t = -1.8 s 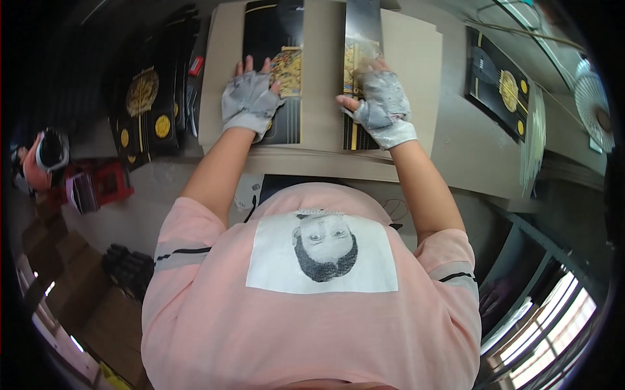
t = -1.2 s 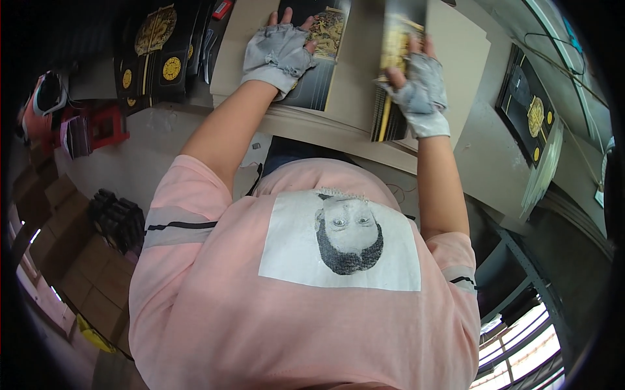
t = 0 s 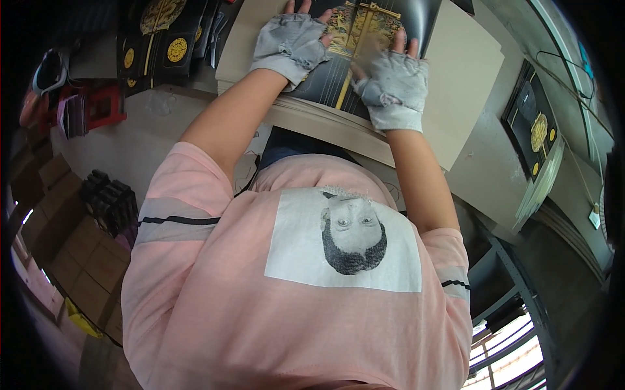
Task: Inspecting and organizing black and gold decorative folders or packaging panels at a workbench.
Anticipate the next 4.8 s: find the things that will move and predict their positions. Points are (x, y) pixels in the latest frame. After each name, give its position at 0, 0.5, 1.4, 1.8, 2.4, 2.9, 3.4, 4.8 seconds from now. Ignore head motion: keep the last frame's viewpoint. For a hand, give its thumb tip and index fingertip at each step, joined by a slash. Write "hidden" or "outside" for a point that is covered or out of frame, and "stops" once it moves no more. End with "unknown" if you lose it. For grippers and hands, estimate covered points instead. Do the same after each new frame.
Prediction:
left hand: (328, 30)/(324, 9) (331, 31)/(327, 10) (329, 31)/(327, 10) (331, 32)/(329, 9) (338, 69)/(350, 41) (336, 75)/(345, 46) (336, 81)/(341, 54) (333, 75)/(339, 49)
right hand: (356, 69)/(377, 45) (330, 111)/(346, 71) (331, 110)/(335, 82) (331, 110)/(339, 84) (334, 110)/(339, 83) (372, 96)/(371, 63) outside (367, 53)/(375, 14)

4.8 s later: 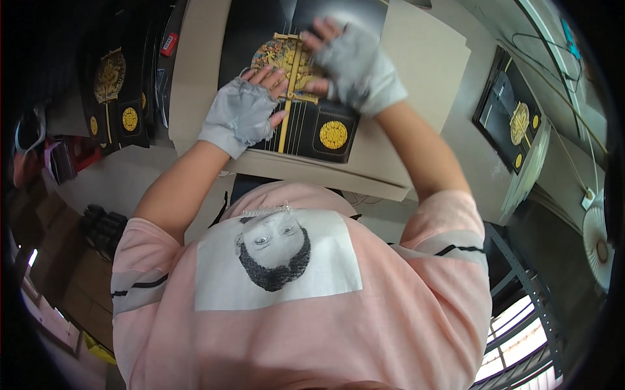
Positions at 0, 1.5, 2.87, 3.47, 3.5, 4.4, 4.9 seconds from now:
black and gold folding packaging sheet: (295, 64) (114, 47) (107, 80) stops
black and gold folding packaging sheet: hidden (298, 58) (345, 64) (345, 80) (344, 80) (335, 49) (326, 44)
left hand: (279, 112)/(281, 81) (119, 121)/(119, 88) (237, 77)/(217, 11) (265, 94)/(252, 25) (264, 94)/(252, 25) (238, 23)/(244, 17) (215, 27)/(206, 9)
right hand: (307, 84)/(310, 37) (332, 75)/(357, 49) (398, 105)/(426, 99) (250, 67)/(268, 45) (249, 66)/(268, 44) (287, 49)/(290, 29) (277, 57)/(284, 35)

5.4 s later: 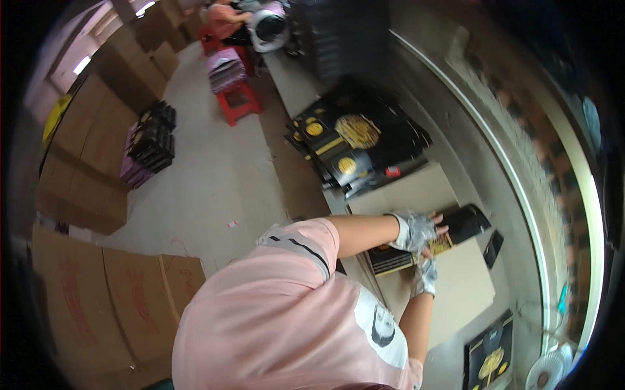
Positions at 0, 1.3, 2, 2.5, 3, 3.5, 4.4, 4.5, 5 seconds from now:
black and gold folding packaging sheet: (444, 268) (421, 276) (419, 279) (419, 279) (429, 274) stops
left hand: (429, 259)/(444, 225) (396, 257)/(412, 234) (391, 259)/(409, 236) (391, 259)/(409, 236) (393, 218)/(398, 193) (406, 235)/(416, 211) (453, 207)/(467, 185) (437, 215)/(452, 192) (359, 243)/(370, 220)
right hand: (424, 247)/(421, 241) (411, 262)/(414, 263) (417, 261)/(414, 263) (418, 264)/(420, 263) (388, 263)/(407, 253) (384, 266)/(404, 255) (381, 269)/(401, 259) (383, 268)/(402, 258) (386, 265)/(406, 254)

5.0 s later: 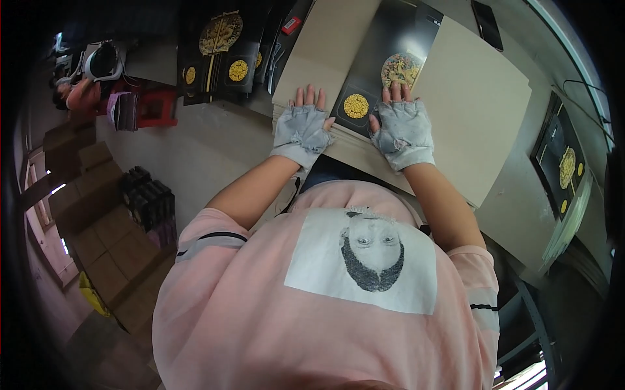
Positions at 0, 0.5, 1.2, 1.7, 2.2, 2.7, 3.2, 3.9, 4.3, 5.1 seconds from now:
black and gold folding packaging sheet: (435, 90) (433, 90) (427, 93) (432, 87) (432, 89) (413, 82) (394, 75) (397, 84) stops
left hand: (328, 118)/(318, 88) (362, 64)/(344, 39) (335, 65)/(322, 43) (327, 46)/(331, 48) (346, 65)/(337, 43) (359, 79)/(361, 56) (364, 79)/(359, 56) (383, 44)/(379, 37) (384, 47)/(380, 35) (385, 52)/(380, 32)
right hand: (375, 119)/(388, 90) (393, 122)/(409, 96) (482, 147)/(493, 156) (489, 143)/(500, 153) (492, 155)/(499, 155) (413, 126)/(443, 90) (392, 121)/(408, 90) (394, 126)/(404, 94) (391, 135)/(394, 110) (373, 138)/(390, 110)

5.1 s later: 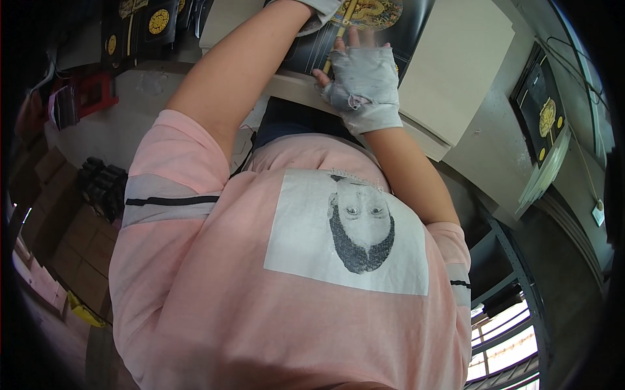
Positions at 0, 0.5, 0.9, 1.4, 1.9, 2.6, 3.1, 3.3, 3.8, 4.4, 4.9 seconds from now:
black and gold folding packaging sheet: (353, 12) (352, 9) (351, 9) (350, 9) (346, 0) (344, 6) (345, 3) (341, 3) (342, 0) (348, 1) outside
left hand: outside outside outside (331, 37)/(345, 8) (325, 58)/(332, 26) (325, 72)/(328, 40) (322, 72)/(326, 39) (320, 68)/(325, 35) (318, 65)/(324, 31) (334, 88)/(330, 42) (338, 83)/(344, 29)
right hand: (323, 71)/(342, 38) (318, 74)/(340, 37) (318, 73)/(340, 37) (321, 74)/(340, 40) (339, 89)/(344, 57) outside outside outside (341, 99)/(349, 58) outside (391, 16)/outside

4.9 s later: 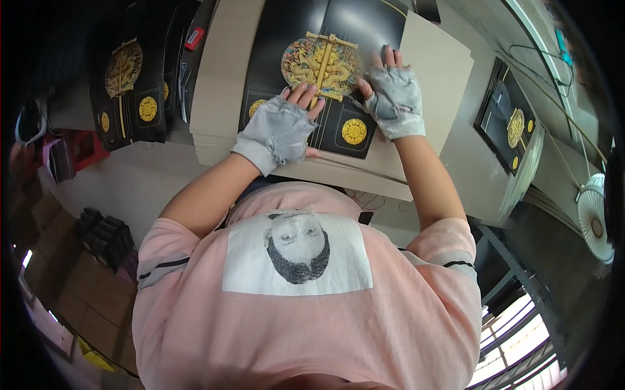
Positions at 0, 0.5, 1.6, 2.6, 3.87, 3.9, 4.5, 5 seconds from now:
black and gold folding packaging sheet: (322, 64) (322, 64) (323, 68) (324, 70) (121, 77) stops
black and gold folding packaging sheet: hidden hidden hidden hidden (340, 63) (342, 65) (367, 71) (375, 77)
left hand: (317, 152)/(317, 100) (317, 151)/(317, 96) (311, 18)/outside (255, 100)/(238, 78) (234, 74)/(204, 49) (231, 72)/(202, 48) (302, 71)/(281, 9) (327, 71)/(314, 28)
right hand: (358, 79)/(374, 49) (321, 162)/(334, 123) (359, 25)/outside (363, 110)/(374, 103) (423, 121)/(445, 123) (422, 121)/(444, 123) (416, 122)/(436, 117) (343, 93)/(344, 98)

